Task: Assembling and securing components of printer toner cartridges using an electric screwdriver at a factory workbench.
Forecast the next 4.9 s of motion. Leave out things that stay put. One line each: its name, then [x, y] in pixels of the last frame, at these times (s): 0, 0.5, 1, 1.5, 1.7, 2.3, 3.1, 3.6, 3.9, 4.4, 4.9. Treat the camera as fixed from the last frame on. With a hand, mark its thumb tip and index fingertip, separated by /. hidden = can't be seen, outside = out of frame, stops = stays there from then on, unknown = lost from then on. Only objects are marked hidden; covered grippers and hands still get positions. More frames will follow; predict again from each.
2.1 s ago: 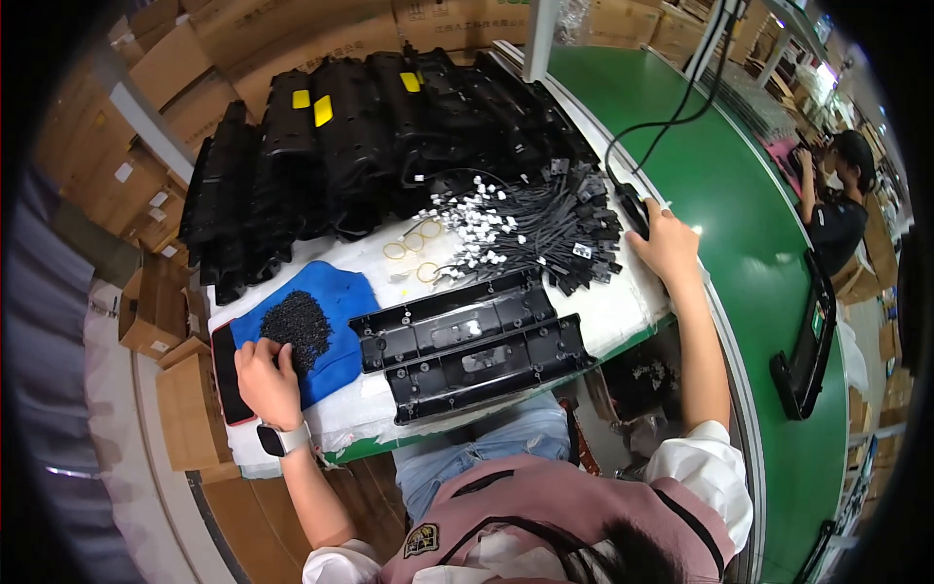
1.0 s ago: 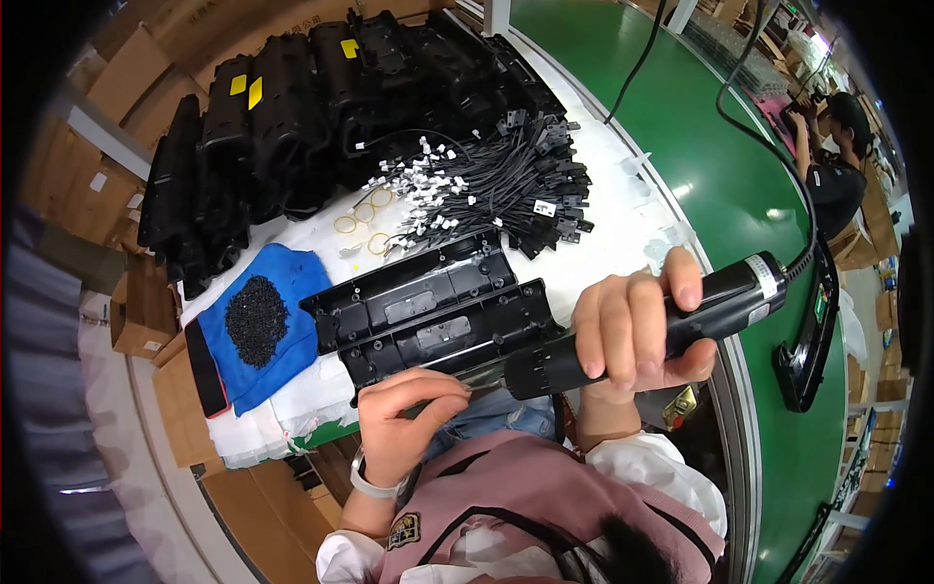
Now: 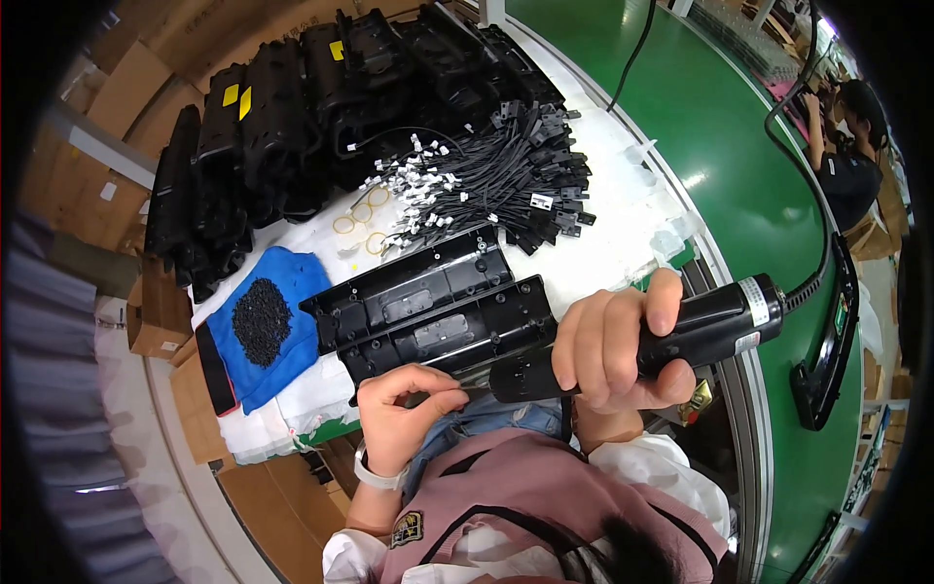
black corded electric screwdriver: [642, 339] [641, 350] [662, 352] [661, 337] [681, 341] [690, 352] [689, 359] [664, 363] [660, 371] [615, 369] [411, 356]
black cable with white connector: hidden hidden hidden hidden hidden [506, 154] [416, 77] [358, 197] [335, 259] [314, 336] [330, 346]
left hand: [462, 397]/[453, 390] [470, 402]/[462, 397] [465, 407]/[460, 400] [481, 403]/[479, 390] [470, 315]/[474, 289] [527, 147]/[512, 137] [430, 22]/[422, 25] [489, 39]/[492, 42] [421, 12]/outside [407, 303]/[400, 295] [413, 308]/[402, 307]
right hand: [683, 378]/[657, 318] [670, 389]/[646, 321] [686, 397]/[659, 327] [700, 372]/[664, 304] [723, 375]/[694, 314] [695, 403]/[692, 350] [696, 403]/[690, 349] [667, 409]/[660, 348] [672, 426]/[659, 363] [676, 444]/[654, 363] [422, 446]/[399, 346]

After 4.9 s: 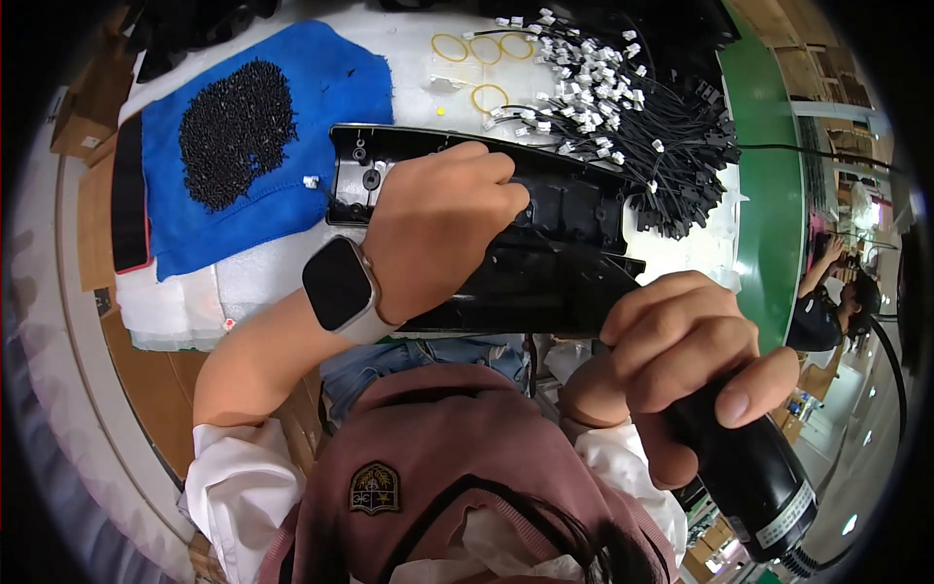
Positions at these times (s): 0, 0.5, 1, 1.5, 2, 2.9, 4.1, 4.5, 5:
black corded electric screwdriver: [686, 387] [666, 350] [660, 348] [654, 346] [651, 333] [713, 413] [695, 400] [702, 373] [661, 369]
black cable with white connector: [339, 206] [341, 209] [342, 206] [343, 207] [345, 207] [404, 225] stops
right hand: [659, 500]/[739, 403] [651, 476]/[730, 361] [643, 474]/[720, 353] [639, 477]/[723, 358] [634, 446]/[702, 323] [714, 516]/[770, 437] [773, 505]/[807, 431] [749, 490]/[799, 387] [631, 456]/[699, 339]

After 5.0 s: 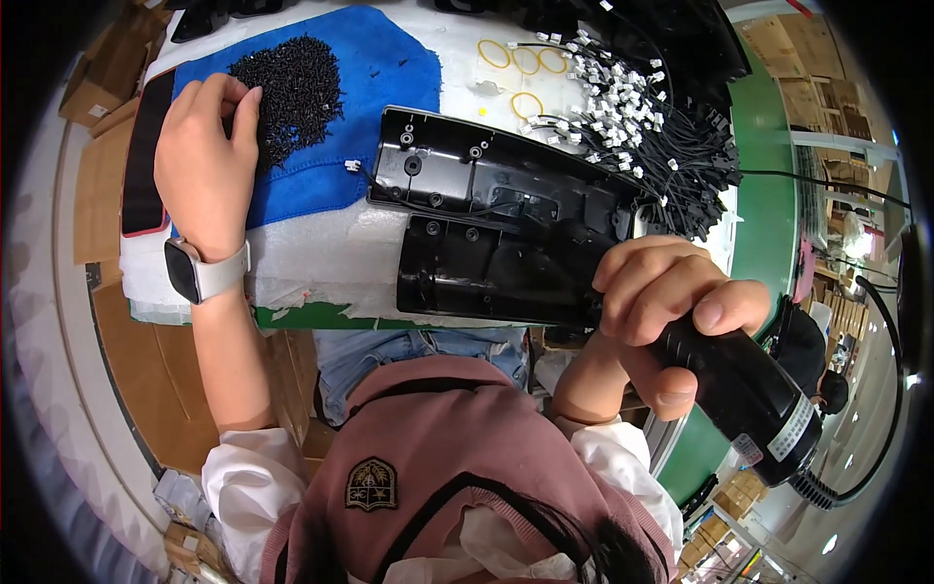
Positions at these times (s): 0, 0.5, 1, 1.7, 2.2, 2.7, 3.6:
black corded electric screwdriver: [686, 339] [662, 330] [720, 368] [729, 372] [734, 386] [730, 377] [738, 393]
left hand: [252, 91]/[238, 101] [263, 80]/[252, 84] [404, 159]/[390, 154] [533, 316]/[532, 300] [530, 323]/[530, 308] [580, 320]/[584, 306] [650, 107]/[662, 104]
right hand: [660, 418]/[716, 312] [604, 410]/[651, 310] [688, 452]/[744, 365] [777, 443]/[799, 389] [769, 450]/[791, 396] [779, 430]/[800, 382] [751, 420]/[761, 391]

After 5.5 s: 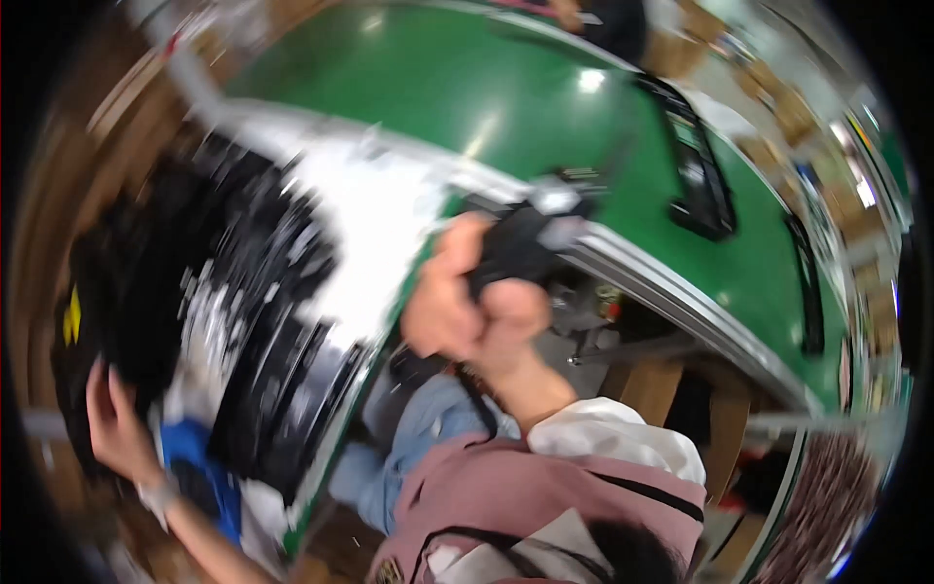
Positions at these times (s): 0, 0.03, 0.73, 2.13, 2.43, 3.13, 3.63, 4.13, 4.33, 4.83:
black corded electric screwdriver: [508, 255] [502, 271] [299, 473] [185, 391] [197, 362] [186, 428] [203, 422] [190, 439] [194, 444] [197, 461]
left hand: [110, 377]/[99, 362] [112, 369]/[102, 355] [295, 415]/[285, 426] [306, 413]/[299, 417] [303, 412]/[295, 420] [243, 433]/[239, 430] [176, 472]/[176, 474] [255, 460]/[254, 451] [271, 462]/[269, 453] [297, 467]/[286, 462]
right hand: [513, 288]/[463, 249] [527, 299]/[474, 254] [444, 516]/[350, 484] [185, 406]/[175, 365] [201, 419]/[190, 378] [219, 429]/[193, 371] [244, 423]/[220, 360] [218, 380]/[191, 350] [230, 391]/[198, 362] [219, 401]/[191, 375]

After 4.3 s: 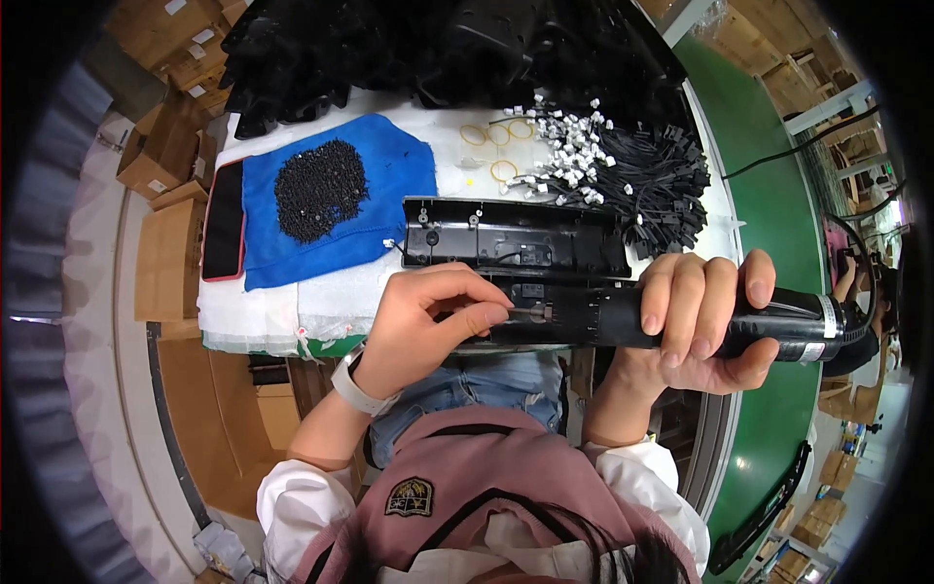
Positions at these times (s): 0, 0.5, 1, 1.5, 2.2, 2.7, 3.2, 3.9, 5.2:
black corded electric screwdriver: [693, 320] [676, 328] [674, 310] [656, 273] [638, 256] [635, 232] [777, 328] [724, 237] [724, 237]
black plastic cartridge housing: [514, 237] [514, 237] [514, 237] [514, 237] [514, 237] [514, 237] [514, 237] [547, 232] [210, 464]
black plastic cartridge housing: [514, 310] [514, 310] [514, 310] [523, 310] [525, 310] [522, 308] [519, 245] [536, 273] [214, 460]
black cable with white connector: [553, 303] [553, 303] [553, 303] [553, 303] [553, 303] [564, 283] [575, 263] [589, 296] hidden
left hand: [498, 315]/[502, 304] [504, 341]/[506, 329] [508, 352]/[509, 342] [501, 356]/[495, 334] [505, 359]/[504, 322] [499, 352]/[500, 337] [482, 294]/[476, 284] [475, 269]/[492, 222] [228, 470]/[225, 465]
right hand: [774, 360]/[762, 299] [762, 350]/[739, 283] [776, 318]/[745, 245] [679, 313]/[662, 227] [618, 274]/[618, 214] [547, 246]/[568, 207] [792, 333]/[797, 249] [685, 409]/[665, 418] [328, 351]/[274, 344]

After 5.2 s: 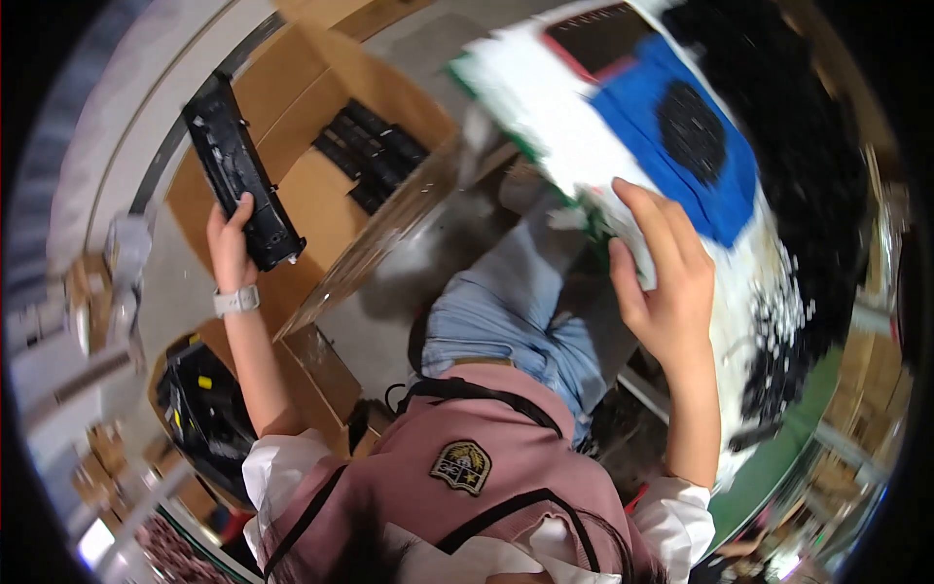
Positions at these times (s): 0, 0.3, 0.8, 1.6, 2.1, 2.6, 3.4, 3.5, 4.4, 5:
black corded electric screwdriver: [769, 435] [769, 435] [769, 435] [769, 435] [769, 435] [769, 435] [769, 435] [769, 435] [758, 436] [751, 442]
black plastic cartridge housing: [233, 172] [285, 227] [373, 196] hidden hidden hidden hidden hidden hidden hidden
black plastic cartridge housing: [245, 172] [294, 226] [380, 196] hidden hidden hidden hidden hidden hidden hidden
pair of black plastic cartridge housings: hidden hidden hidden hidden hidden [809, 305] [828, 370] [749, 348] [697, 333] [697, 333]
left hand: [247, 197]/[247, 189] [297, 231]/[295, 229] [390, 213]/[383, 215] [380, 175]/[386, 172] [384, 82]/[367, 58] [655, 168]/[657, 165] [698, 249]/[707, 171] [745, 315]/[740, 163] [698, 148]/[698, 136] [702, 117]/[696, 110]
right hand: [625, 244]/[622, 186] [526, 142]/[497, 80] [536, 165]/[531, 93] [492, 150]/[484, 95] [865, 307]/[880, 308] [827, 292]/[832, 297] [824, 413]/[835, 396] [764, 412]/[782, 397] [777, 430]/[782, 436] [763, 440]/[758, 433]

